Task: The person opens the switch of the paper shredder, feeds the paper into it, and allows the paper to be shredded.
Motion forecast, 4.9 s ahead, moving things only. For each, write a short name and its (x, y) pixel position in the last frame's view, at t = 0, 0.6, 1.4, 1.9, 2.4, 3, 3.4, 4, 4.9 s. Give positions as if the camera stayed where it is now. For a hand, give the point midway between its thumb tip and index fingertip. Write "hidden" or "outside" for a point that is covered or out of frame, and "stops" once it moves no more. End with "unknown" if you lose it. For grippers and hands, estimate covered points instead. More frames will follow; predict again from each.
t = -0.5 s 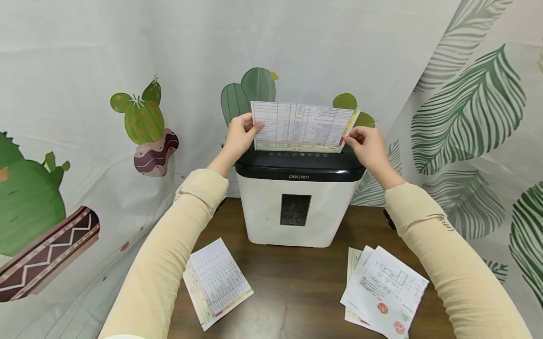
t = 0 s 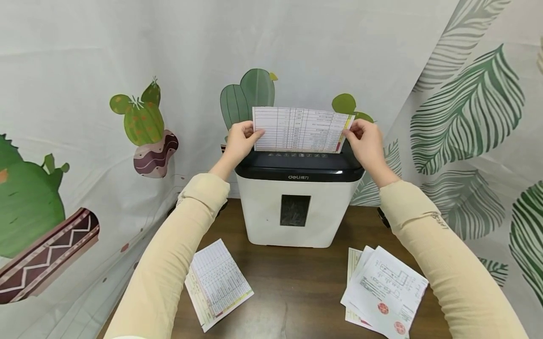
printed table form with yellow edge: (300, 131) (298, 138) (298, 145) (298, 150) hidden hidden hidden hidden hidden
left hand: (267, 129) (262, 130) (267, 138) (267, 141) (261, 144) (237, 147) (225, 179) (224, 218) (209, 245)
right hand: (347, 131) (343, 139) (341, 145) (339, 147) (337, 150) (324, 176) (311, 209) (303, 234) (287, 271)

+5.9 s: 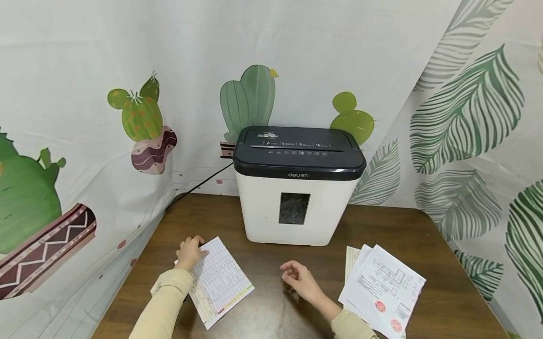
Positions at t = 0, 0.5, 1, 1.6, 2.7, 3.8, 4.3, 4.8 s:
printed table form with yellow edge: (216, 280) (216, 283) (214, 286) (221, 286) (256, 265) (283, 262) (286, 261) (286, 256)
left hand: (206, 249) (203, 253) (203, 258) (205, 262) (230, 252) (257, 254) (259, 259) (258, 254)
right hand: (284, 274) (281, 276) (285, 277) (289, 278) (294, 268) (307, 265) (311, 263) (312, 259)

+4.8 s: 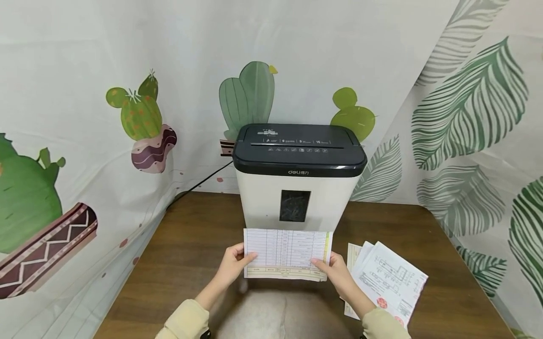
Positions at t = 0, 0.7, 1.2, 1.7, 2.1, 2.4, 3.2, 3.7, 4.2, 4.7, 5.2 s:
printed table form with yellow edge: (287, 254) (291, 246) (293, 239) (295, 229) (293, 220) (294, 215) (297, 194) (297, 172) (299, 144) (301, 125) (301, 124)
left hand: (259, 252) (262, 244) (262, 237) (263, 226) (261, 216) (260, 212) (250, 194) (248, 175) (248, 145) (250, 123) (254, 120)
right hand: (313, 257) (319, 248) (321, 241) (324, 232) (329, 227) (333, 222) (341, 201) (345, 180) (351, 152) (353, 134) (350, 132)

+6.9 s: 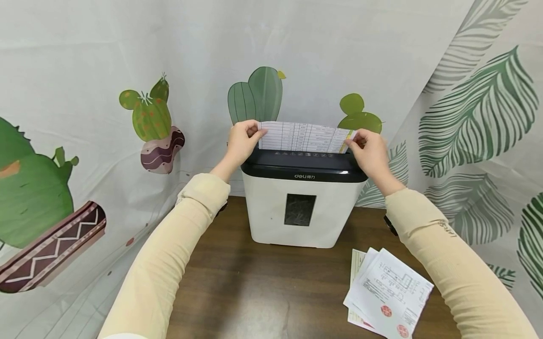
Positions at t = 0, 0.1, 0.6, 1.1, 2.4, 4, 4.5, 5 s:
printed table form with yellow edge: (305, 138) (304, 140) (304, 145) (304, 149) hidden hidden hidden hidden
left hand: (267, 132) (267, 134) (269, 138) (269, 142) (291, 197) (341, 293) (341, 299) (336, 295)
right hand: (352, 143) (352, 145) (347, 147) (346, 151) (369, 186) (410, 267) (411, 276) unknown

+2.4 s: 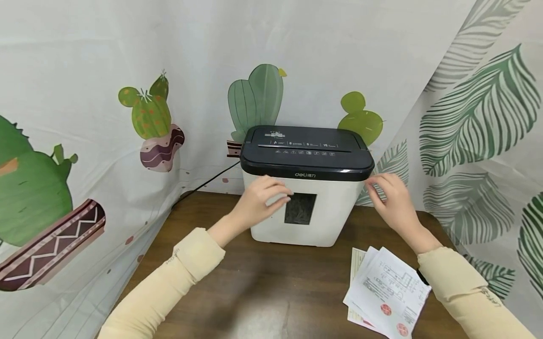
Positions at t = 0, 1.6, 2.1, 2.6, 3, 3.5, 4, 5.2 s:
white diagram paper with red stamps: (391, 292) (391, 292) (391, 293) (386, 292) (380, 290) (359, 273) (341, 256) (304, 242)
left hand: (292, 196) (341, 292) (341, 298) (336, 294) (330, 283) (320, 269) (313, 261) (283, 244)
right hand: (370, 185) (410, 266) (411, 275) unknown

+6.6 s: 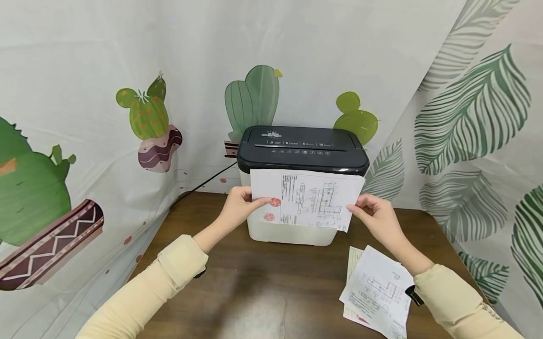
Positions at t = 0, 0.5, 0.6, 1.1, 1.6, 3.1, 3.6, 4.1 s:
white diagram paper with red stamps: (305, 199) (307, 178) (307, 173) (305, 148) (310, 129) (310, 127) (305, 129) (303, 134)
left hand: (272, 199) (262, 182) (262, 177) (257, 152) (261, 130) stops
right hand: (353, 209) (356, 189) (356, 184) (357, 157) (361, 138) (355, 141) (352, 133) (351, 134)

